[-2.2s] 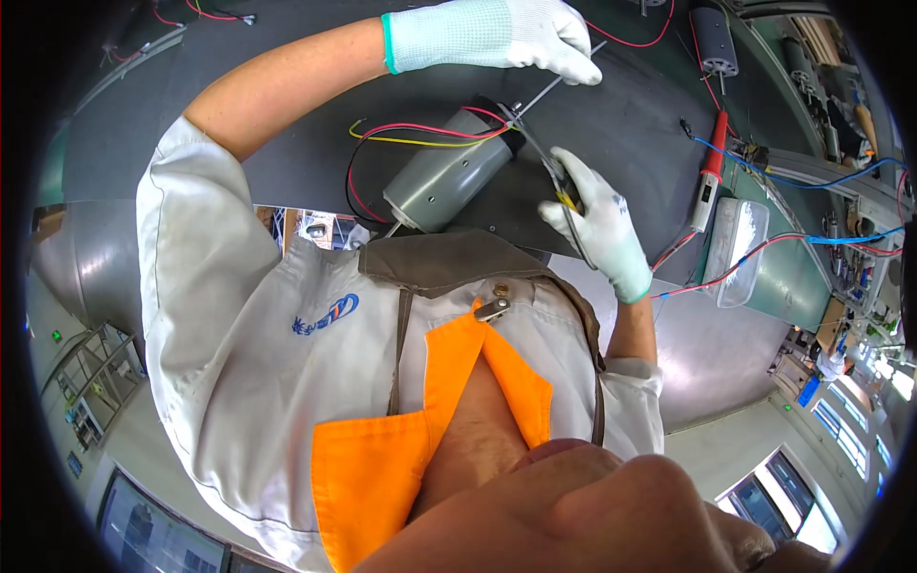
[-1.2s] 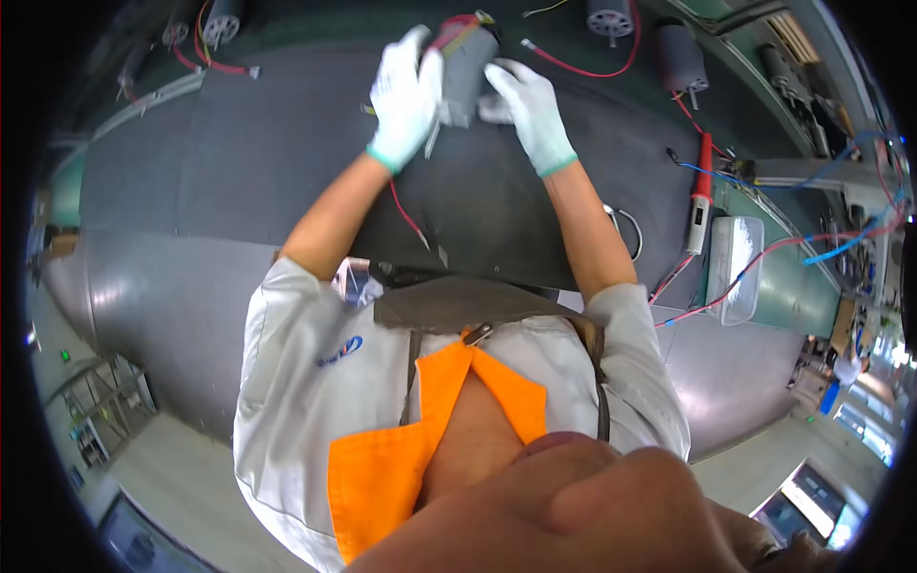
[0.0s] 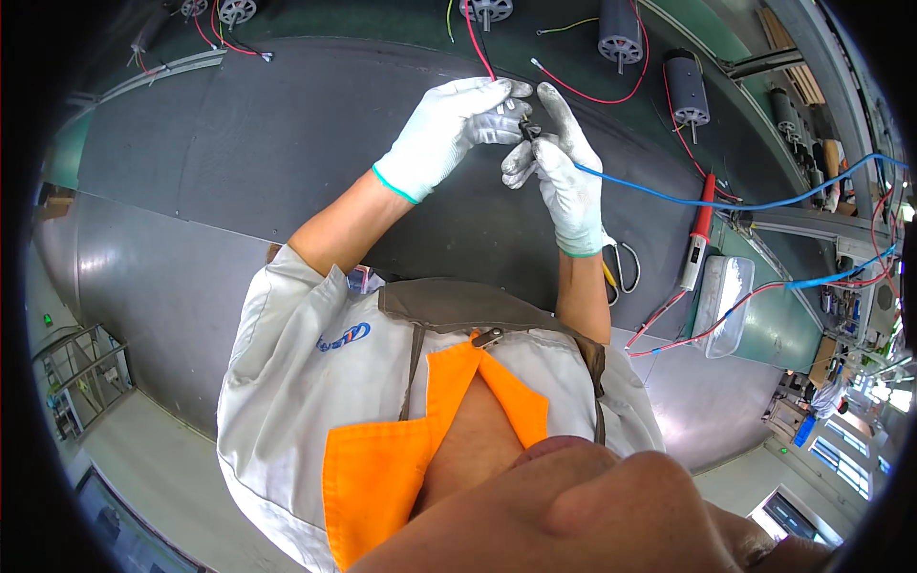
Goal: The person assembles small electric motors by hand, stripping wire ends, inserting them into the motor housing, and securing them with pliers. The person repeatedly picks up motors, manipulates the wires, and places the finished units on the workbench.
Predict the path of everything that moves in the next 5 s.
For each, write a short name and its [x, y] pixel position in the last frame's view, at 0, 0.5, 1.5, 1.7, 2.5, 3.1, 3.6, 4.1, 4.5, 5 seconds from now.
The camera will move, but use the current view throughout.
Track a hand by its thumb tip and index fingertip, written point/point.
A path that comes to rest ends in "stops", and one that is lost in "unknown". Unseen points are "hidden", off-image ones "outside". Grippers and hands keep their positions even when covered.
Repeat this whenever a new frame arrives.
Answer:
grey electric motor with wires: [619, 29] [619, 29] [619, 29] [619, 29] [619, 29] [579, 11] [498, 85] [445, 181] [423, 179] [420, 202]
red and white test probe: [701, 232] [701, 232] [651, 127] [530, 64] [689, 224] stops
blue test lead with clip: [688, 201] [682, 190] [664, 153] [657, 144] [698, 156] hidden hidden [758, 226] stops
left hand: [497, 87]/[520, 90] [492, 86]/[520, 97] [442, 70]/[475, 74] [441, 71]/[474, 72] [492, 75]/[515, 96] [500, 81]/[493, 58] [480, 71]/[471, 40] [418, 145]/[412, 121] [422, 117]/[394, 162] [431, 142]/[413, 162]
right hand: [544, 141]/[544, 94] [529, 132]/[529, 84] [666, 177]/[673, 158] [573, 92]/[570, 73] [602, 173]/[621, 137] [590, 32]/[622, 17] [499, 151]/[516, 95] [499, 136]/[496, 116] [361, 296]/[354, 267] [724, 261]/[726, 261]

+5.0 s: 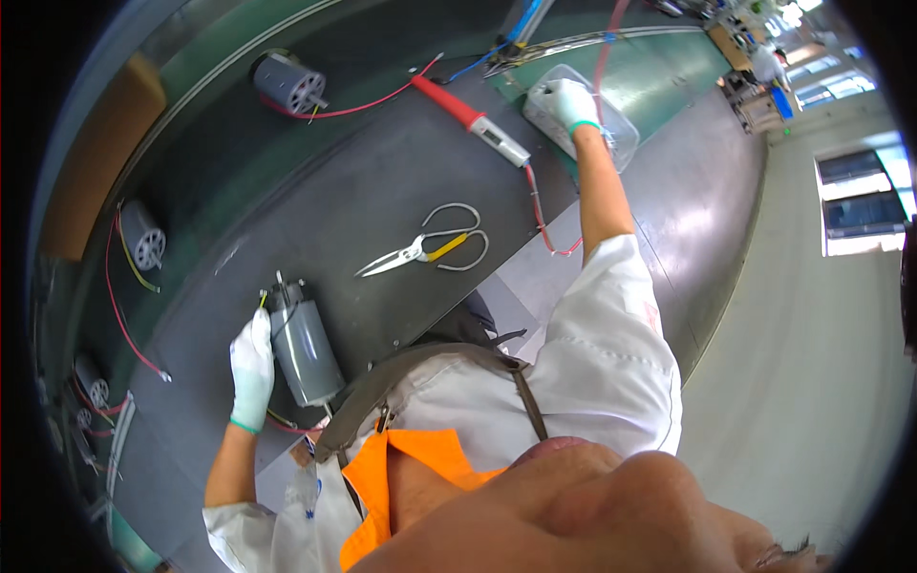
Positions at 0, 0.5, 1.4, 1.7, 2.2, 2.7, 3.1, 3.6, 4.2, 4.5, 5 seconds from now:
grey electric motor with wires: [304, 347] [309, 346] [297, 368] [306, 362] [311, 356] [312, 352] [317, 351] [323, 341] [327, 356] [329, 348] [328, 347]
scissors with yellow grip: [418, 251] [418, 251] [418, 251] [418, 251] [418, 251] [418, 251] [418, 251] [418, 251] [418, 251] [418, 251] [444, 270]
white cable tie: hidden hidden hidden [307, 338] [291, 283] [300, 283] [315, 285] [323, 249] [308, 267] [314, 233] [306, 230]
left hand: [258, 314]/[270, 333] [267, 308]/[274, 329] [259, 315]/[271, 370] [263, 310]/[275, 318] [282, 306]/[286, 302] [292, 302]/[295, 297] [301, 288]/[297, 273] [304, 302]/[299, 289] [325, 313]/[322, 300] [314, 310]/[302, 288] [303, 236]/[324, 243]
right hand: [544, 92]/[547, 89] [548, 69]/[545, 59] [312, 321]/[293, 285] [319, 351]/[287, 303] [311, 280]/[296, 269] [305, 278]/[288, 249] [308, 268]/[299, 263] [324, 218]/[320, 219] [302, 244]/[302, 261] [330, 208]/[327, 206] [490, 284]/[464, 247]

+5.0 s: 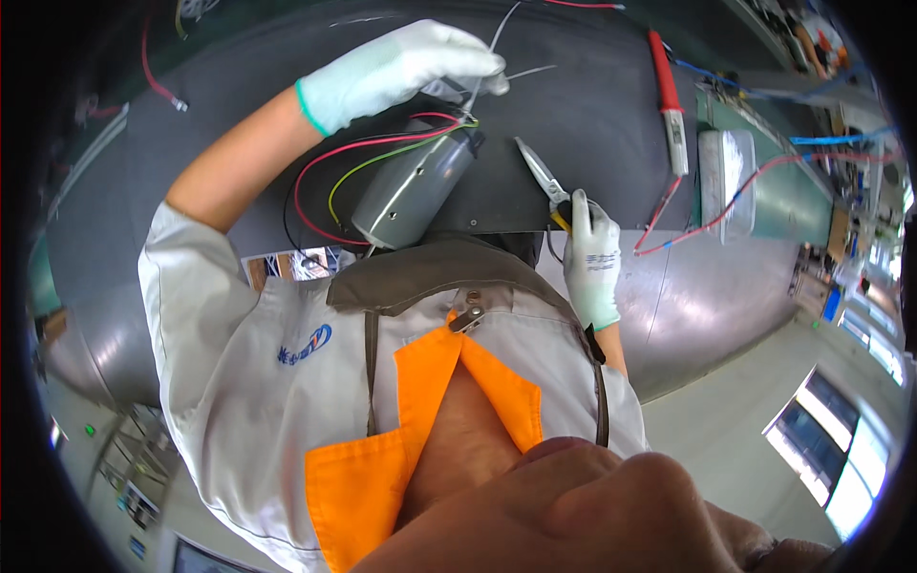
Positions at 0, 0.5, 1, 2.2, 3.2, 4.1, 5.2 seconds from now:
scissors with yellow grip: [556, 196] [518, 160] [585, 121] [593, 140] stops
red and white test probe: [669, 103] [669, 103] [669, 103] [669, 103] [669, 103] outside [693, 114]
blue test lead with clip: [745, 89] [745, 89] [745, 89] [673, 76] [646, 73] [598, 19] [657, 9]
left hand: [495, 64]/[496, 87] [512, 33]/[504, 49] [296, 211]/[302, 169] [371, 58]/[408, 60] [362, 35]/[402, 37] [287, 46]/[326, 30] [198, 75]/[197, 76]
right hand: [574, 237]/[582, 191] [499, 196]/[517, 135] [550, 165]/[560, 129] [551, 79]/[541, 80] [400, 73]/[401, 13] [491, 1]/outside outside

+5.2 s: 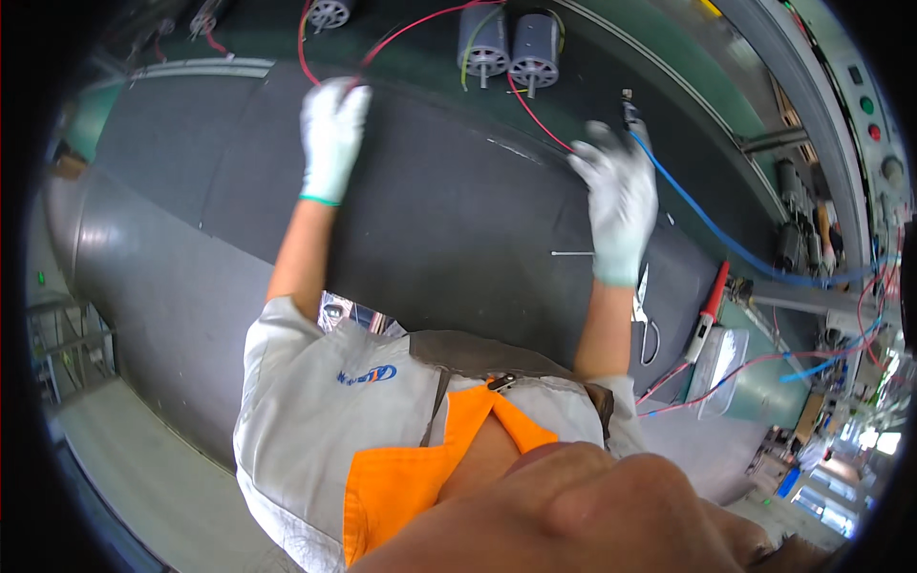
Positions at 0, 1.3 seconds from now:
grey electric motor with wires: [534, 50] [512, 242]
blue test lead with clip: [716, 229] [715, 289]
left hand: [376, 96]/[372, 95] [391, 210]/[397, 178]
right hand: [631, 160]/[625, 129] [465, 284]/[502, 230]

